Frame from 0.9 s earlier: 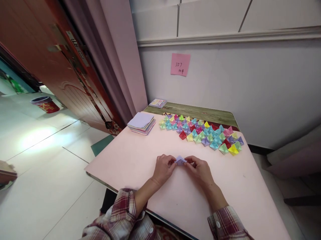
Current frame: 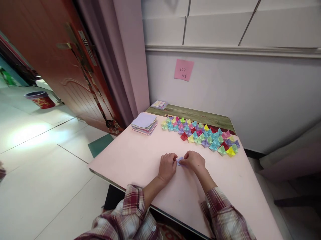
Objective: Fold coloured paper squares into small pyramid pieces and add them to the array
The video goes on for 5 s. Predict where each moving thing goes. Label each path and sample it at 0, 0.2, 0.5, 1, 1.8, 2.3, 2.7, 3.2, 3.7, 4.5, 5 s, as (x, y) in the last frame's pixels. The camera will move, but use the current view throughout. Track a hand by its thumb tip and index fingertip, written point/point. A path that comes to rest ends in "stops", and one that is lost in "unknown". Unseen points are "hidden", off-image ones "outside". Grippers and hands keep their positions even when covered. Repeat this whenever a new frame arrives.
lavender folded paper piece: (180, 161) (180, 162) (180, 164) (185, 159) (184, 162) (188, 156) stops
left hand: (176, 162)/(178, 160) (175, 162)/(177, 160) (174, 163)/(177, 159) (182, 161)/(181, 161) (185, 152)/(183, 157) (189, 160)/(182, 164) (188, 162)/(183, 167) (186, 161)/(184, 157) stops
right hand: (182, 161)/(186, 159) (181, 162)/(186, 163) (181, 165)/(184, 163) (186, 158)/(188, 159) (187, 159)/(187, 162) (190, 158)/(190, 161) stops

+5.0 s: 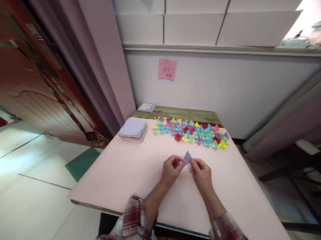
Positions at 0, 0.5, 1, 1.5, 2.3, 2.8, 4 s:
lavender folded paper piece: (187, 159) (188, 162) (190, 166) (190, 165) (190, 165) (187, 162) (185, 163)
left hand: (185, 164)/(182, 163) (188, 167)/(185, 166) (192, 173)/(188, 169) (191, 170)/(189, 168) (192, 170)/(192, 169) (186, 163)/(185, 161) (184, 162)/(185, 165)

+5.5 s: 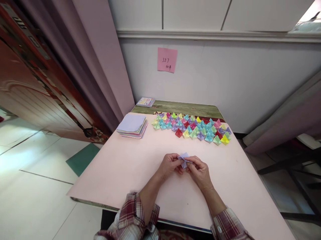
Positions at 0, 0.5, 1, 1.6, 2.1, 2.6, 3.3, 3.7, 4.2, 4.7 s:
left hand: (185, 160)/(185, 163) (184, 160)/(186, 164) (184, 159)/(186, 163) (187, 163)/(185, 162) (185, 163)/(186, 156) (186, 161)/(184, 158) (184, 159)/(184, 155) (185, 161)/(182, 161) (184, 159)/(183, 157) (185, 158)/(180, 160)
right hand: (188, 163)/(184, 160) (188, 163)/(185, 160) (190, 163)/(184, 161) (187, 162)/(187, 158) (186, 162)/(185, 156) (187, 160)/(186, 161) (192, 159)/(189, 154) (190, 160)/(186, 158) (191, 158)/(187, 162) (187, 161)/(185, 159)

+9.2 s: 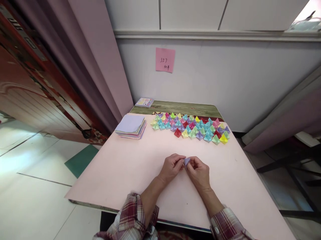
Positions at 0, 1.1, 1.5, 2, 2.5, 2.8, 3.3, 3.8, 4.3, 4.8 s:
left hand: (185, 163)/(188, 159) (183, 160)/(182, 152) (181, 158)/(180, 152) (182, 156)/(181, 160) (182, 161)/(182, 158) (184, 161)/(182, 160) (185, 160)/(182, 155) (184, 156)/(181, 159) (186, 159)/(183, 161) (188, 159)/(184, 155)

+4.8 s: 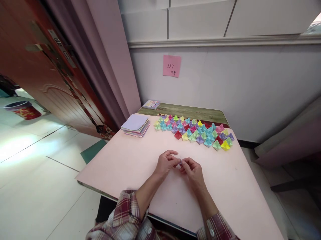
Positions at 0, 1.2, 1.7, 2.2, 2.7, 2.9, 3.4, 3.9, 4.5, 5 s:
left hand: (181, 160)/(179, 156) (175, 158)/(177, 156) (181, 158)/(184, 159) (176, 159)/(181, 160) (177, 163)/(182, 163) (177, 164)/(182, 164) (182, 162)/(181, 165) (182, 164)/(182, 164) stops
right hand: (183, 162)/(181, 164) (195, 159)/(194, 159) (189, 162)/(189, 163) (190, 165)/(187, 163) (188, 164)/(187, 165) (188, 164)/(187, 165) (188, 166)/(185, 164) (188, 166)/(185, 164) (187, 165)/(186, 164) (190, 166)/(186, 164)

